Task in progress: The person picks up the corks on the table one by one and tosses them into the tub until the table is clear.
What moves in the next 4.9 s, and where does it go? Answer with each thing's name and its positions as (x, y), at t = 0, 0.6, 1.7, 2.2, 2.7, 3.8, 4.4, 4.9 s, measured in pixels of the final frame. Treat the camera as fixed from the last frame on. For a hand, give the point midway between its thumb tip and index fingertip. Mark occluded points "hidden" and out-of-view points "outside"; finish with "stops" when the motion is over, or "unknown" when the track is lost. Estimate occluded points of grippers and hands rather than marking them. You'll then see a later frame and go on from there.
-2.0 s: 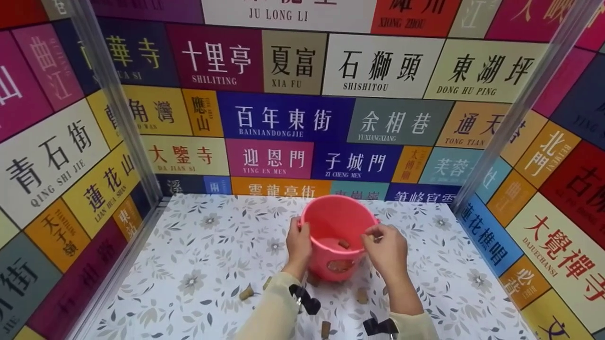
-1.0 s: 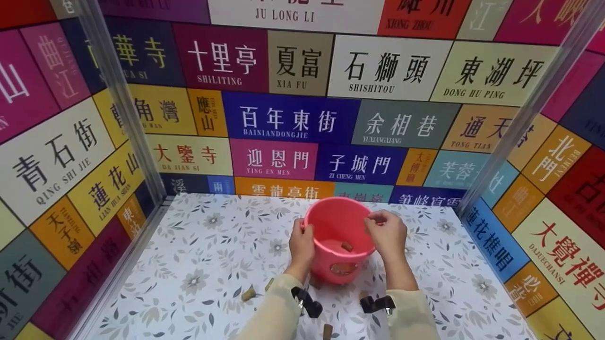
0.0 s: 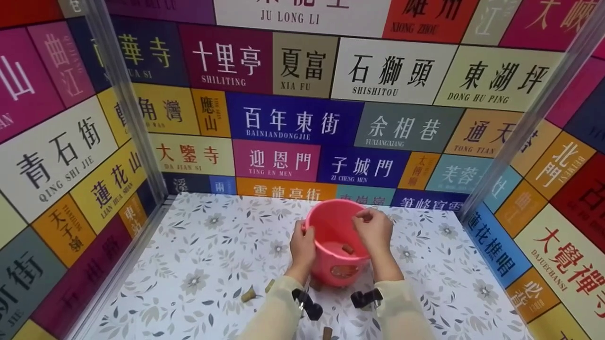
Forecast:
right hand: (361, 212) (362, 213) (366, 217) (370, 225) (372, 238) (353, 275) (341, 293) (332, 308)

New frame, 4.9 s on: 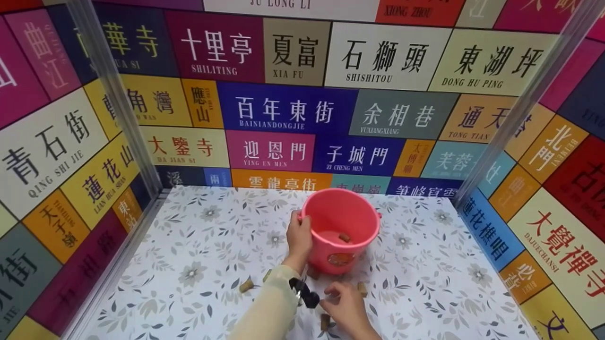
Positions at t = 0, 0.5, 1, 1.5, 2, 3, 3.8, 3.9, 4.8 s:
brown cork: (324, 322) (324, 322) hidden hidden hidden (329, 319) (339, 296) (340, 293) (348, 264)
right hand: (329, 295) (325, 304) (325, 311) (327, 313) (328, 312) (336, 303) (343, 282) (344, 278) (354, 253)

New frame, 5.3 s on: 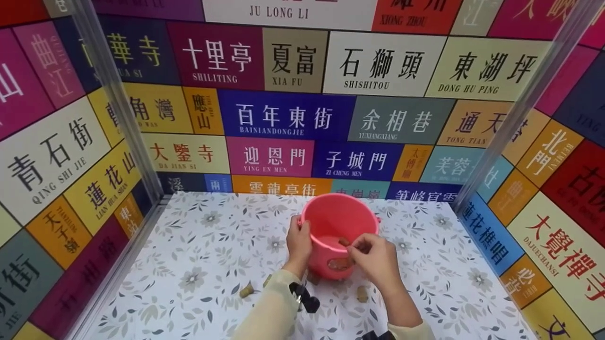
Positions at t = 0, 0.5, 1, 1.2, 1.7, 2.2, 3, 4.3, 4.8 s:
brown cork: (352, 252) (355, 244) (359, 232) (356, 228) (353, 219) (352, 217) (352, 216) hidden hidden
right hand: (357, 244) (362, 231) (364, 219) (362, 216) (359, 207) (358, 204) (359, 204) (381, 226) (383, 244)

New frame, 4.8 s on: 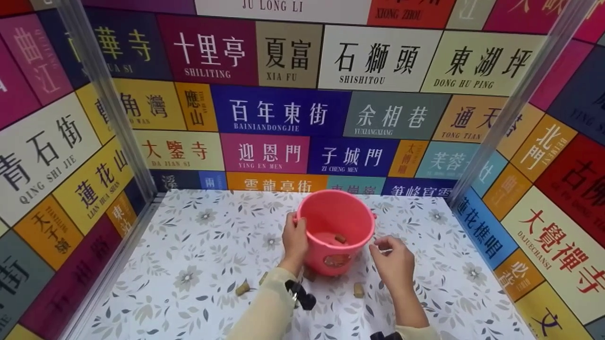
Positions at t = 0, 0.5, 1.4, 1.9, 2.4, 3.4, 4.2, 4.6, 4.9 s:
tan cork: (358, 290) (358, 290) (358, 290) (359, 287) (359, 286) (370, 277) (380, 265) (381, 257) (384, 250)
right hand: (379, 240) (373, 255) (360, 271) (360, 280) (360, 281) (371, 272) (377, 259) (383, 250) (386, 243)

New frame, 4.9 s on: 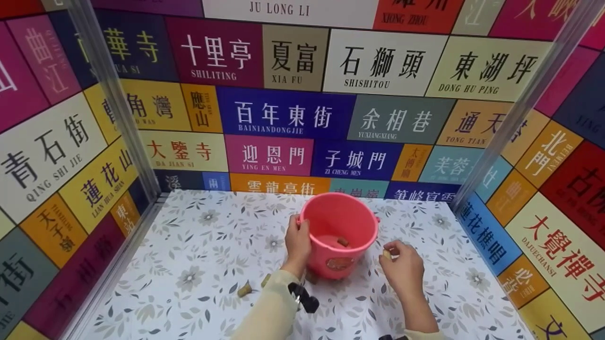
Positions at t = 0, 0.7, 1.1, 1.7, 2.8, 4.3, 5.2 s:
tan cork: (388, 254) (394, 240) (389, 232) (379, 222) (358, 216) hidden hidden
right hand: (389, 247) (396, 231) (392, 223) (382, 214) (362, 207) (353, 207) (381, 206)

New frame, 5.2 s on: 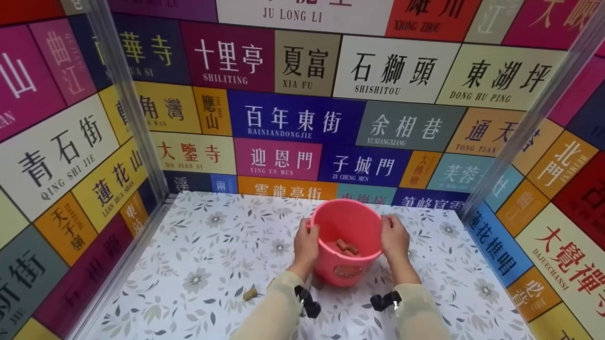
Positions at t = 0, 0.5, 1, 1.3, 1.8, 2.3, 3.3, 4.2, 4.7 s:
left hand: (324, 219) (324, 219) (325, 218) (325, 218) (320, 214) (310, 220) (265, 238) (261, 275) (262, 284)

